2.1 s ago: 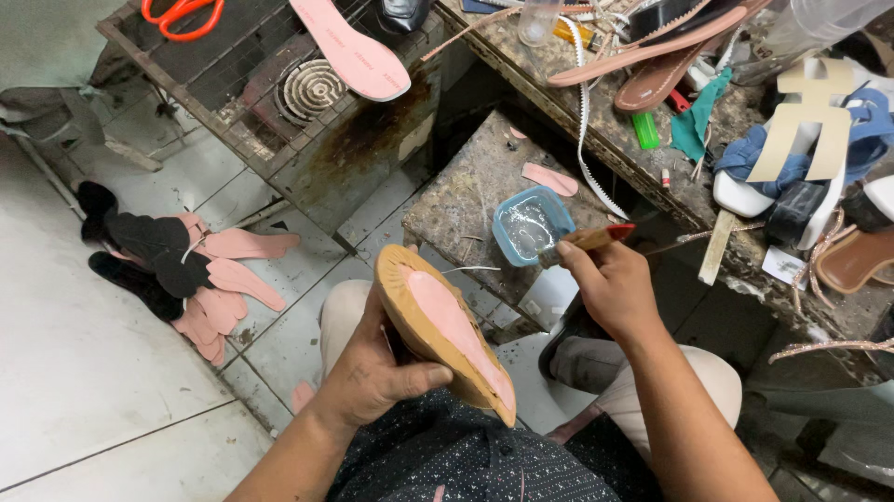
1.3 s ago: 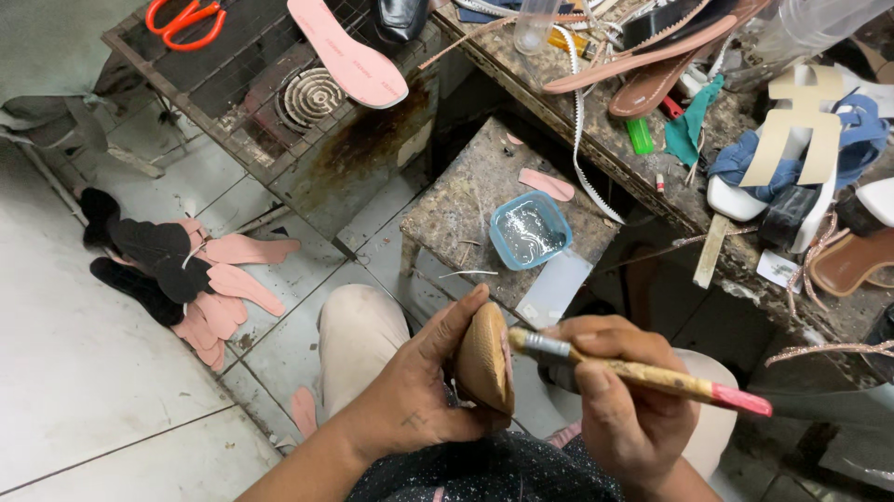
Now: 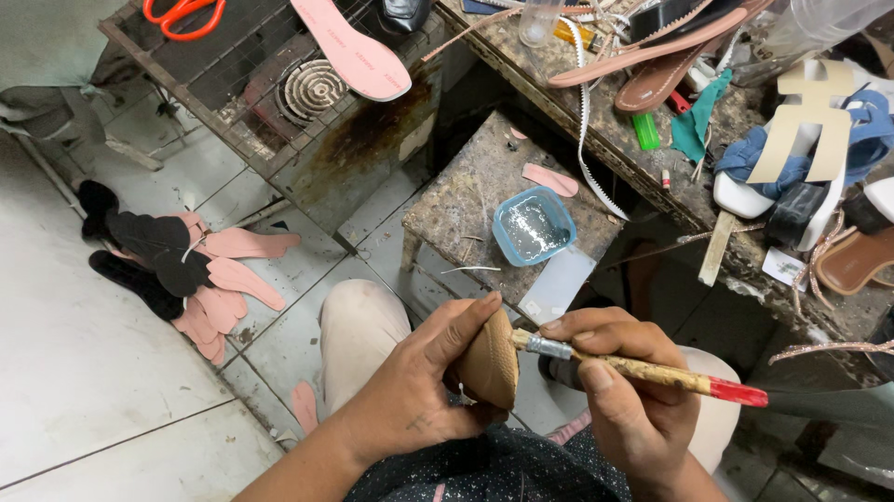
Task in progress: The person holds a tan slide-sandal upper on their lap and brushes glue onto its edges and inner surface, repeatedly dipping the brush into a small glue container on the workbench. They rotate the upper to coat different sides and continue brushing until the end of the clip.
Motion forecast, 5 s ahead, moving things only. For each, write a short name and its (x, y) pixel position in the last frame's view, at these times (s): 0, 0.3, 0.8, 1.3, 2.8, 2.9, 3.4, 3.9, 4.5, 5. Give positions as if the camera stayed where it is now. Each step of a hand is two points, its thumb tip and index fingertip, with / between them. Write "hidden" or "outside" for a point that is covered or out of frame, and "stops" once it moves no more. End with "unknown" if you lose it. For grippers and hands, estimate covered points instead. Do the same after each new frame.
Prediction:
tan slide sandal with pink underside: (490, 358) (488, 357) (492, 354) (491, 349) (488, 337) (489, 337) (488, 336) (460, 312) (395, 327) (438, 323)
wooden glue brush with red tip: (637, 370) (634, 381) (631, 354) (631, 361) (622, 350) (626, 343) (616, 340) (632, 296) (568, 222) (594, 259)
left hand: (499, 423)/(499, 294) (492, 422)/(493, 285) (496, 421)/(499, 285) (502, 417)/(491, 275) (506, 403)/(477, 260) (505, 404)/(479, 260) (506, 399)/(476, 254) (465, 349)/(435, 238) (331, 285)/(405, 257) (425, 357)/(429, 245)
right hand: (593, 368)/(589, 343) (592, 383)/(588, 355) (590, 352)/(588, 325) (590, 357)/(586, 333) (589, 352)/(581, 327) (591, 343)/(585, 318) (578, 341)/(574, 316) (588, 296)/(585, 276) (539, 232)/(548, 223) (571, 255)/(559, 248)

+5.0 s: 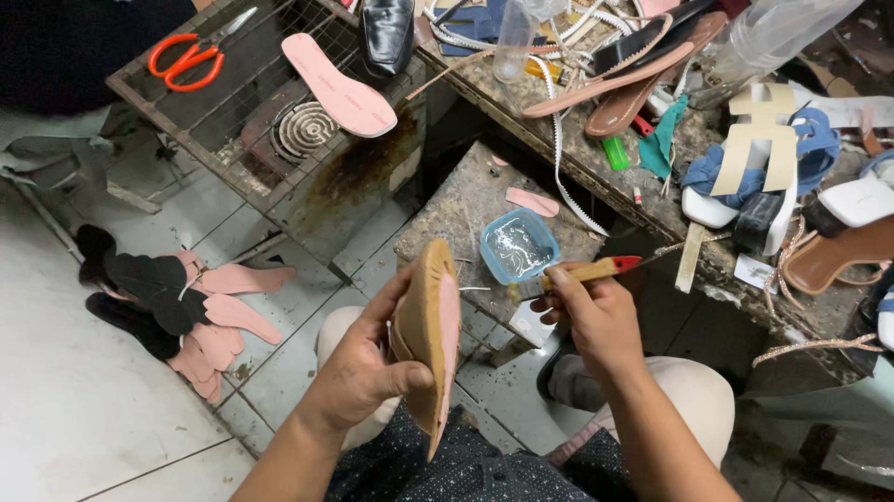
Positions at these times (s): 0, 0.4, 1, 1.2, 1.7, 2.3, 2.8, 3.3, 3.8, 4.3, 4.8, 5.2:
tan slide sandal with pink underside: (430, 342) (466, 342) (468, 347) (464, 347) (454, 358) (452, 363) (446, 368) stops
wooden glue brush with red tip: (578, 275) (604, 335) (618, 327) (614, 334) (606, 348) (607, 342) (591, 364) (596, 354) (591, 367) (595, 357) (601, 367) (597, 373)
left hand: (419, 374)/(419, 268) (466, 408)/(463, 282) (473, 427)/(469, 295) (469, 422)/(467, 295) (465, 418)/(466, 296) (461, 418)/(468, 298) (454, 412)/(463, 297) (453, 406)/(464, 295) (457, 408)/(465, 296) stops
right hand: (556, 271)/(545, 266) (569, 333)/(572, 299) (583, 330)/(581, 299) (577, 337)/(576, 305) (566, 345)/(569, 315) (570, 338)/(575, 310) (549, 361)/(556, 330) (558, 349)/(561, 321) (548, 355)/(556, 328) (554, 348)/(563, 321) (558, 358)/(566, 329) (556, 365)/(564, 336)

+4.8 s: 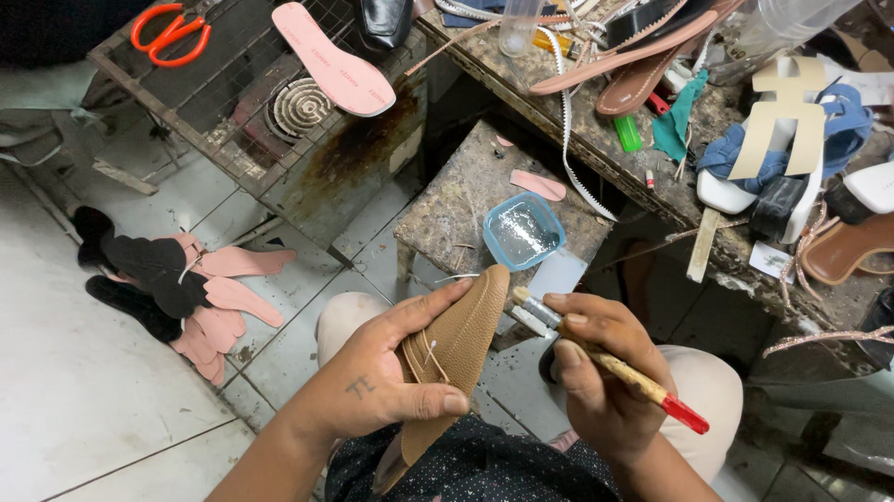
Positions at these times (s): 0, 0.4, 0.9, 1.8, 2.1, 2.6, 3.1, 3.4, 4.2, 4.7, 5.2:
tan slide sandal with pink underside: (448, 364) (449, 366) (449, 367) (447, 372) (446, 373) (406, 363) (390, 349) (433, 347) (462, 352) (456, 356) (451, 353)
wooden glue brush with red tip: (608, 361) (604, 367) (608, 379) (603, 376) (612, 366) (587, 254) (566, 237) (611, 280) (629, 339) (610, 351) (586, 386)
left hand: (457, 406)/(468, 288) (459, 406)/(472, 289) (457, 410)/(471, 290) (456, 413)/(471, 294) (457, 409)/(474, 293) (383, 323)/(427, 278) (362, 297)/(412, 264) (421, 325)/(447, 264) (467, 385)/(481, 289) (465, 383)/(479, 290) (458, 370)/(472, 284)
right hand: (563, 351)/(572, 321) (561, 358)/(570, 328) (565, 375)/(571, 347) (562, 364)/(569, 337) (570, 358)/(576, 330) (559, 261)/(563, 247) (550, 246)/(554, 234) (589, 287)/(582, 262) (592, 330)/(594, 304) (569, 344)/(574, 315) (545, 382)/(547, 355)

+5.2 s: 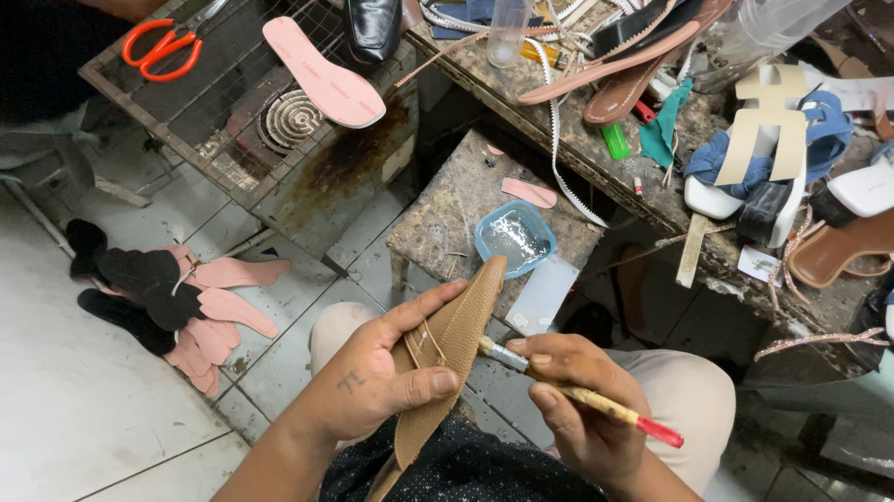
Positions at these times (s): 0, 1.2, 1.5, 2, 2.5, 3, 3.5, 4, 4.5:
tan slide sandal with pink underside: (443, 363) (432, 367) (429, 367) (433, 364) (438, 364) (439, 352) (435, 365) (433, 373) (409, 294)
wooden glue brush with red tip: (578, 393) (561, 355) (548, 394) (552, 390) (571, 351) (553, 377) (552, 369) (556, 354) (550, 355)
left hand: (450, 379)/(463, 292) (432, 348)/(453, 287) (435, 343)/(451, 283) (441, 341)/(455, 284) (448, 348)/(460, 282) (446, 313)/(452, 265) (441, 316)/(463, 275) (415, 330)/(463, 288) (387, 263)/(383, 218)
right hand: (537, 390)/(539, 363) (525, 356)/(525, 326) (508, 395)/(512, 369) (512, 384)/(516, 358) (535, 348)/(537, 322) (518, 374)/(517, 349) (519, 380)/(514, 354) (517, 344)/(523, 319) (529, 368)/(524, 322)

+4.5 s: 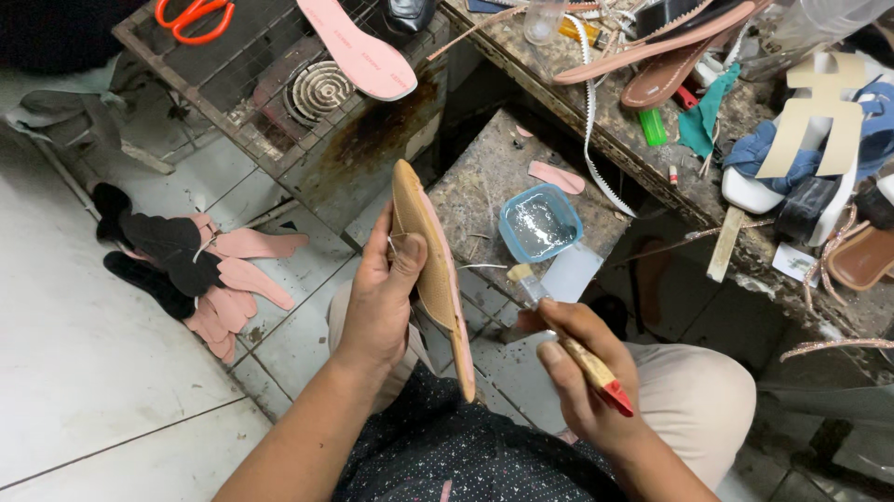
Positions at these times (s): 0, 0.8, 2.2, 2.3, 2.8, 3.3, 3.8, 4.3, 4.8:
tan slide sandal with pink underside: (432, 272) (445, 302) (473, 334) stops
wooden glue brush with red tip: (570, 342) (604, 310) (620, 349) (612, 356) (609, 367) (616, 379) (608, 361) (613, 367) (599, 374)
left hand: (412, 239)/(408, 195) (427, 260)/(428, 224) (481, 308)/(486, 258) (480, 310)/(486, 258) (483, 310)/(480, 256) stops
right hand: (548, 354)/(545, 308) (571, 312)/(576, 279) (576, 351)/(578, 316) (569, 355)/(569, 324) (557, 362)/(559, 334) (566, 370)/(571, 342) (563, 357)/(565, 329) (570, 362)/(571, 334) (558, 372)/(558, 348)

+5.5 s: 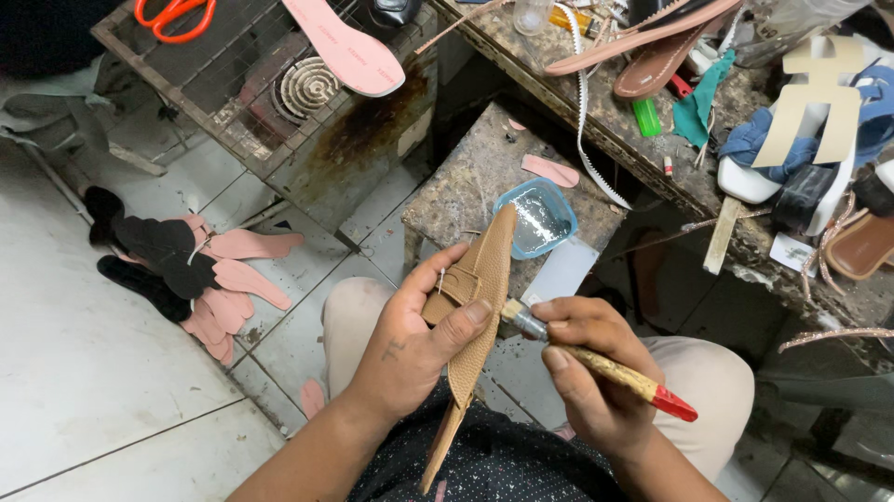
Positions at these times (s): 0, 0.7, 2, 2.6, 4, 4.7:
tan slide sandal with pink underside: (471, 326) (467, 321) (453, 311) (482, 312) (479, 317) (475, 315)
wooden glue brush with red tip: (596, 363) (594, 383) (593, 248) (627, 289) (619, 313) (611, 325)
left hand: (479, 308)/(473, 253) (478, 302)/(466, 246) (456, 306)/(448, 243) (490, 321)/(478, 242) (487, 314)/(477, 245) (485, 305)/(472, 242)
right hand: (555, 355)/(555, 330) (546, 370)/(552, 344) (566, 249)/(567, 242) (597, 294)/(598, 263) (585, 317)/(582, 294) (577, 330)/(573, 307)

